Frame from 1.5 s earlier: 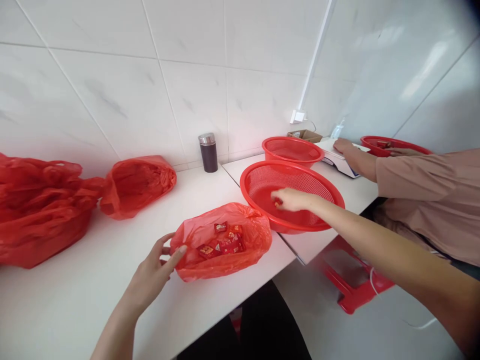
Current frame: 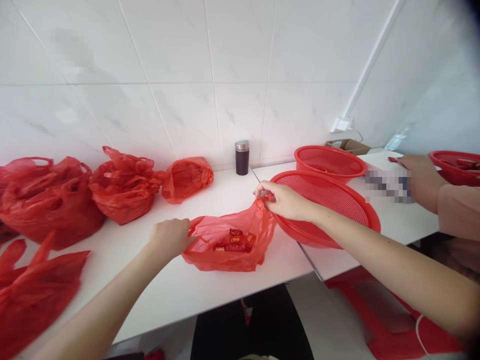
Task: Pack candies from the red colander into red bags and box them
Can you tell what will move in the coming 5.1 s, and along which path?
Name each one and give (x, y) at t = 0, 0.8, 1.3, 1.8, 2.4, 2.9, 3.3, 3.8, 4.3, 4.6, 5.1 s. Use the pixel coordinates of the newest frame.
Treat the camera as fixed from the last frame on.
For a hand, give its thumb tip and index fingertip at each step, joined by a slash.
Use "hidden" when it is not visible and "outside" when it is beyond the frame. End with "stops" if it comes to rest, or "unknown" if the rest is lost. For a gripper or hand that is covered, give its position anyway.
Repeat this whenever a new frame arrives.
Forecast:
red plastic bag: (227, 240) (226, 217) (214, 231) (211, 220) (218, 239) (213, 236) (215, 238) (221, 241) (219, 237) (220, 234) (217, 232)
left hand: (196, 236)/(188, 237) (166, 179)/(167, 187) (233, 195)/(232, 195) (218, 194)/(222, 206) (211, 202)/(224, 193) (175, 234)/(184, 233) (194, 223)/(199, 224) (201, 227)/(209, 223) (201, 226)/(206, 222) (198, 227)/(202, 225) (189, 239)/(194, 241)
right hand: (265, 204)/(256, 199) (254, 170)/(259, 169) (209, 175)/(205, 168) (224, 210)/(222, 207) (223, 194)/(223, 200) (241, 198)/(241, 207) (230, 214)/(231, 217) (235, 214)/(234, 216) (236, 213)/(236, 214) (242, 205)/(240, 211) (237, 192)/(237, 193)

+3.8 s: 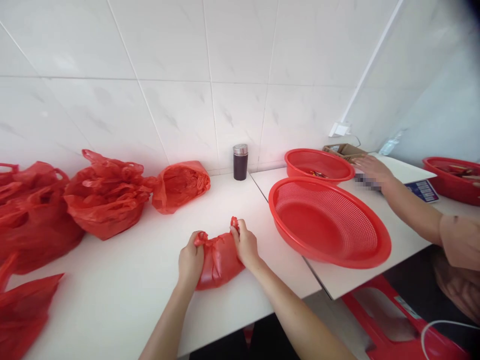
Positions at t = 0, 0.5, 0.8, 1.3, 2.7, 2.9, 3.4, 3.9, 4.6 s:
red plastic bag: (219, 259) (216, 252) (217, 249) (215, 248) (211, 261) (208, 259) (216, 257) (164, 249) outside
left hand: (197, 243)/(205, 238) (196, 241)/(201, 235) (192, 242)/(197, 239) (182, 261)/(188, 261) (209, 249)/(204, 264) (202, 247)/(202, 256) (206, 246)/(203, 236) (155, 214)/(160, 207) (26, 297)/outside
right hand: (234, 227)/(232, 229) (235, 224)/(234, 226) (241, 215)/(239, 222) (235, 201)/(235, 202) (219, 233)/(218, 211) (224, 246)/(221, 243) (234, 241)/(226, 238) (239, 236)/(237, 233) (237, 241)/(234, 240)

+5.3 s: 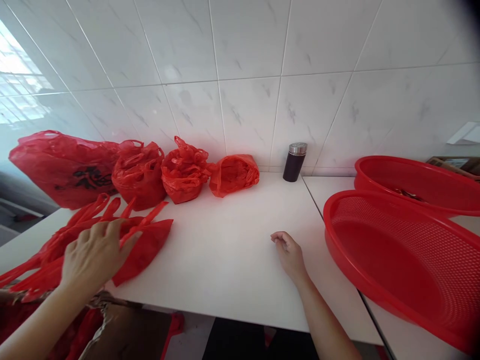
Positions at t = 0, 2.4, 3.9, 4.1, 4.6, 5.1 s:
red plastic bag: (86, 262) (129, 228) stops

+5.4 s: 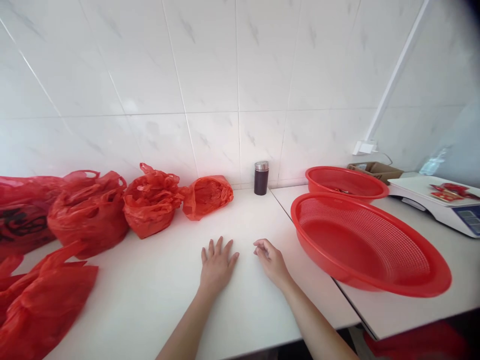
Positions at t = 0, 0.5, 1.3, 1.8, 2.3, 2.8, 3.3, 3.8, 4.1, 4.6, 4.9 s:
red plastic bag: hidden hidden (227, 216) (231, 216) (204, 252) (226, 278) (222, 279) (227, 275) (222, 276) (237, 230) (246, 245)
small red bag stuffed with spare bags: (207, 196) (207, 196) (209, 207) (216, 204) (222, 201) (225, 202) (225, 202) (219, 191) stops
left hand: (235, 255)/(231, 243) (216, 221)/(213, 213) (207, 212)/(205, 204) unknown
right hand: (258, 249)/(255, 247) (234, 233)/(230, 234) (233, 212)/(231, 214) (254, 216)/(256, 222) (266, 234)/(263, 239) (272, 228)/(267, 231) (254, 230)/(253, 225) (231, 216)/(230, 204) (225, 275)/(220, 266) (283, 220)/(262, 217) (263, 244)/(254, 242)

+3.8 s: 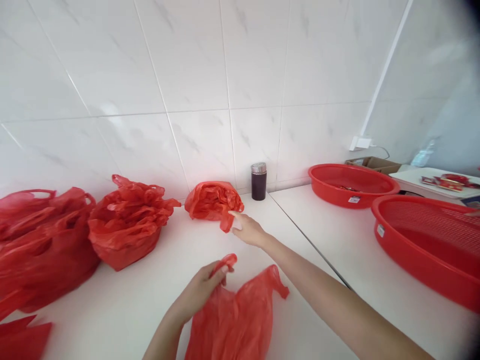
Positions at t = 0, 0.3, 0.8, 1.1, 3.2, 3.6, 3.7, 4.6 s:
red plastic bag: (233, 320) (226, 326) (242, 257) (259, 285) (244, 311) outside (250, 355) (257, 325)
handful of red wrapped candies: (349, 189) (349, 189) (349, 189) (349, 189) (349, 189) (349, 189) (344, 194) (307, 239)
left hand: (226, 265)/(230, 276) (200, 249)/(209, 243) (169, 238)/(170, 250) (211, 245)/(216, 263) (199, 295)/(205, 286) (207, 343)/(220, 302) (203, 328)/(212, 293) (219, 296)/(215, 268)
right hand: (230, 231)/(228, 215) (231, 324)/(223, 308) (298, 236)/(271, 234) (282, 280)/(269, 277) outside/(249, 326) (266, 346)/(229, 281) (278, 293)/(239, 269) (313, 250)/(301, 244)

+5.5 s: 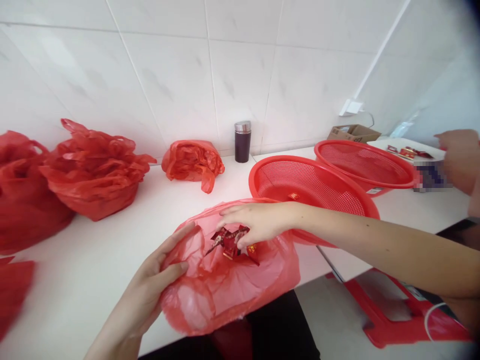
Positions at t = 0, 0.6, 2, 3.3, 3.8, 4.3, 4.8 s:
red plastic bag: (229, 268) (230, 254) (190, 221) (146, 222) (168, 254) (181, 229) (195, 229)
handful of red wrapped candies: (234, 243) (232, 244) (197, 245) hidden hidden hidden (199, 231)
left hand: (194, 255)/(194, 227) (167, 263)/(167, 239) (105, 161)/(112, 157) (164, 185)/(166, 205) (158, 199)/(183, 185) (141, 225)/(161, 229) (184, 207)/(187, 211)
right hand: (240, 251)/(215, 241) (297, 204)/(295, 201) (236, 124)/(225, 113) (166, 185)/(164, 185) (166, 183)/(170, 197) (206, 190)/(204, 198) (210, 199)/(209, 203)

